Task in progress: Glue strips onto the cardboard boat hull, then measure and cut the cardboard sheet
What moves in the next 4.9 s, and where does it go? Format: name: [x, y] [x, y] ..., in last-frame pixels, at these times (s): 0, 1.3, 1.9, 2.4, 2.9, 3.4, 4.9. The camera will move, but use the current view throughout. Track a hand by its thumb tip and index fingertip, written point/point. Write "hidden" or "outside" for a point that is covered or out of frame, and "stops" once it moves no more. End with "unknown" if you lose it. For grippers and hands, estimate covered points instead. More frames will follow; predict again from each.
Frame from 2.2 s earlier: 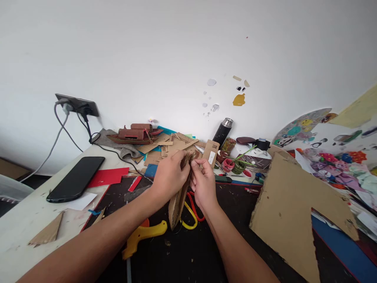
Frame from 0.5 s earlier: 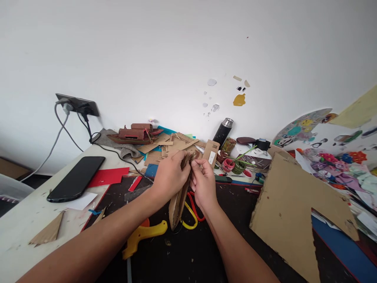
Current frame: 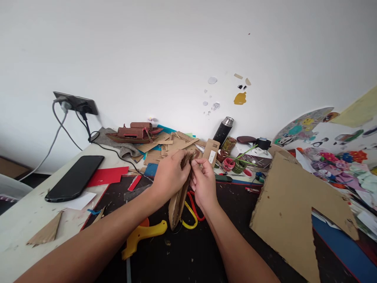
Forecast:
left hand: [185, 162]/[190, 159] [186, 160]/[191, 150] [184, 161]/[189, 148] stops

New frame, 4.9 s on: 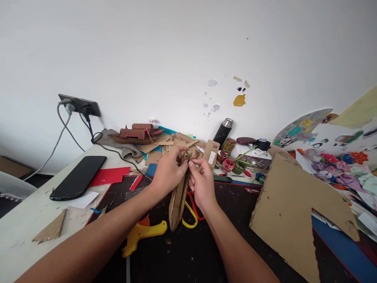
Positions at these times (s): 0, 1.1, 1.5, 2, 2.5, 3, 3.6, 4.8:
left hand: [184, 161]/[188, 150] [188, 155]/[188, 151] [185, 150]/[188, 154] [180, 148]/[187, 151] [194, 161]/[194, 158] [186, 164]/[186, 163] [187, 162]/[185, 165] [189, 158]/[189, 160]
right hand: [189, 160]/[192, 165] [189, 160]/[191, 165] [186, 162]/[189, 167] [187, 162]/[190, 166] [192, 159]/[196, 163] [193, 159]/[195, 165] [193, 157]/[196, 167] [202, 154]/[196, 164]

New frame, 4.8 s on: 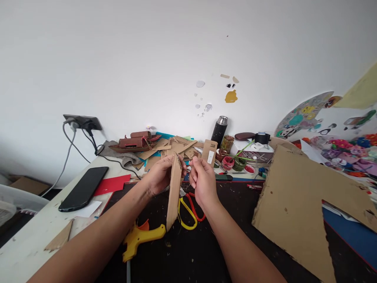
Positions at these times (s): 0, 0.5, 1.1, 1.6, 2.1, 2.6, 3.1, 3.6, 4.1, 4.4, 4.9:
cardboard boat hull: [174, 191] [176, 191] [177, 192] [178, 192] [178, 192] [178, 192] [167, 178] [169, 176] [177, 173] [176, 173] [169, 178]
left hand: [182, 160]/[182, 162] [185, 162]/[184, 164] [189, 158]/[186, 166] [188, 159]/[186, 165] [186, 160]/[184, 164] [186, 160]/[183, 163] [163, 141]/[163, 146] [165, 140]/[169, 147] [171, 142]/[179, 150] [167, 141]/[177, 147] [156, 134]/[170, 144]
right hand: [193, 155]/[190, 166] [189, 157]/[190, 167] [187, 156]/[190, 167] [186, 158]/[189, 167] [186, 157]/[190, 169] [188, 156]/[190, 168] [170, 171]/[172, 169] [168, 176]/[167, 172] [176, 168]/[175, 172] [175, 168]/[174, 173] [170, 174]/[168, 179]

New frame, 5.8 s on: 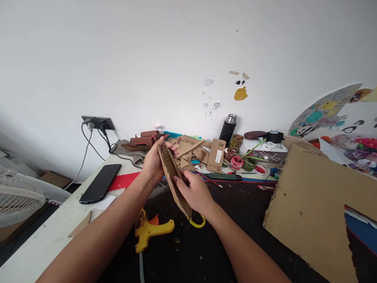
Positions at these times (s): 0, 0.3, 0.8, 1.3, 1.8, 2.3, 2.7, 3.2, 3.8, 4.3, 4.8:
cardboard boat hull: [173, 178] [173, 179] [181, 173] [182, 172] [183, 171] [182, 172] [184, 172] [170, 158] [155, 145] [151, 142] [149, 140]
yellow hot glue gun: [148, 230] [148, 230] [148, 230] [148, 230] [148, 230] [148, 230] [148, 230] [148, 230] [147, 231] [146, 223] [172, 177]
left hand: [164, 135]/[169, 146] [164, 137]/[166, 139] [132, 126]/[137, 140] [172, 143]/[169, 145] [175, 149]/[174, 150] [177, 154]/[172, 161] [184, 152]/[180, 162] [172, 155]/[172, 156] [161, 134]/[164, 138] [157, 132]/[158, 135] [152, 131]/[156, 133]
right hand: [174, 176]/[174, 183] [174, 176]/[173, 181] [182, 169]/[180, 176] [183, 169]/[181, 174] [183, 169]/[181, 172] [182, 170]/[180, 172] [184, 168]/[183, 173] [172, 177]/[175, 174] [154, 253]/[154, 217] [154, 233]/[151, 221] [176, 181]/[178, 189]

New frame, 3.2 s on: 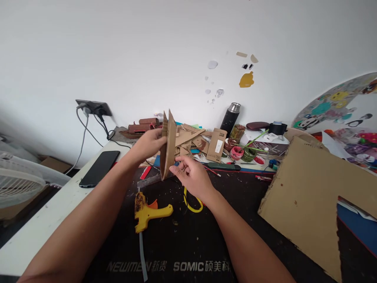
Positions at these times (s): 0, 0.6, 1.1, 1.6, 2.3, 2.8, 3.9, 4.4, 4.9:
cardboard boat hull: [168, 146] [153, 133] [149, 129] [146, 126] [168, 177] [169, 176] [165, 195] [164, 197] [153, 156]
yellow hot glue gun: [147, 213] [146, 215] [144, 208] [168, 164] [208, 149] [211, 149] [209, 150] stops
left hand: [170, 143]/[171, 145] [158, 121]/[162, 125] [154, 118]/[156, 122] [149, 117]/[153, 120] [178, 171]/[177, 174] [180, 169]/[177, 175] [172, 190]/[170, 195] [170, 190]/[167, 198] [161, 153]/[156, 159]
right hand: [170, 165]/[173, 162] [152, 234]/[152, 202] [152, 217]/[149, 206] [174, 168]/[176, 176] [207, 140]/[198, 150] [206, 141]/[198, 149] [204, 141]/[199, 150] stops

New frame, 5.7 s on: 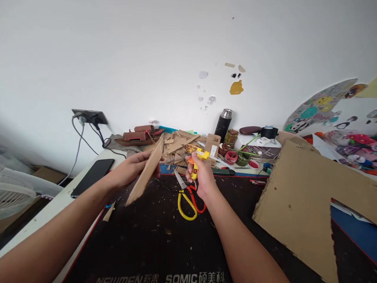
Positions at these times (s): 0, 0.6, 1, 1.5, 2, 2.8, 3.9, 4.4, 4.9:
cardboard boat hull: [146, 172] [136, 189] [135, 191] [142, 195] stops
yellow hot glue gun: [197, 157] [182, 163] [179, 165] [187, 171] [187, 181] [187, 180] [186, 177] stops
left hand: [159, 161]/[161, 163] [149, 172]/[153, 177] [148, 173]/[153, 179] [153, 178]/[159, 184] stops
right hand: [192, 150]/[188, 159] [173, 161]/[171, 174] [170, 163]/[169, 179] [176, 170]/[178, 189] [176, 182]/[181, 204] [176, 183]/[185, 207] [175, 179]/[185, 205] stops

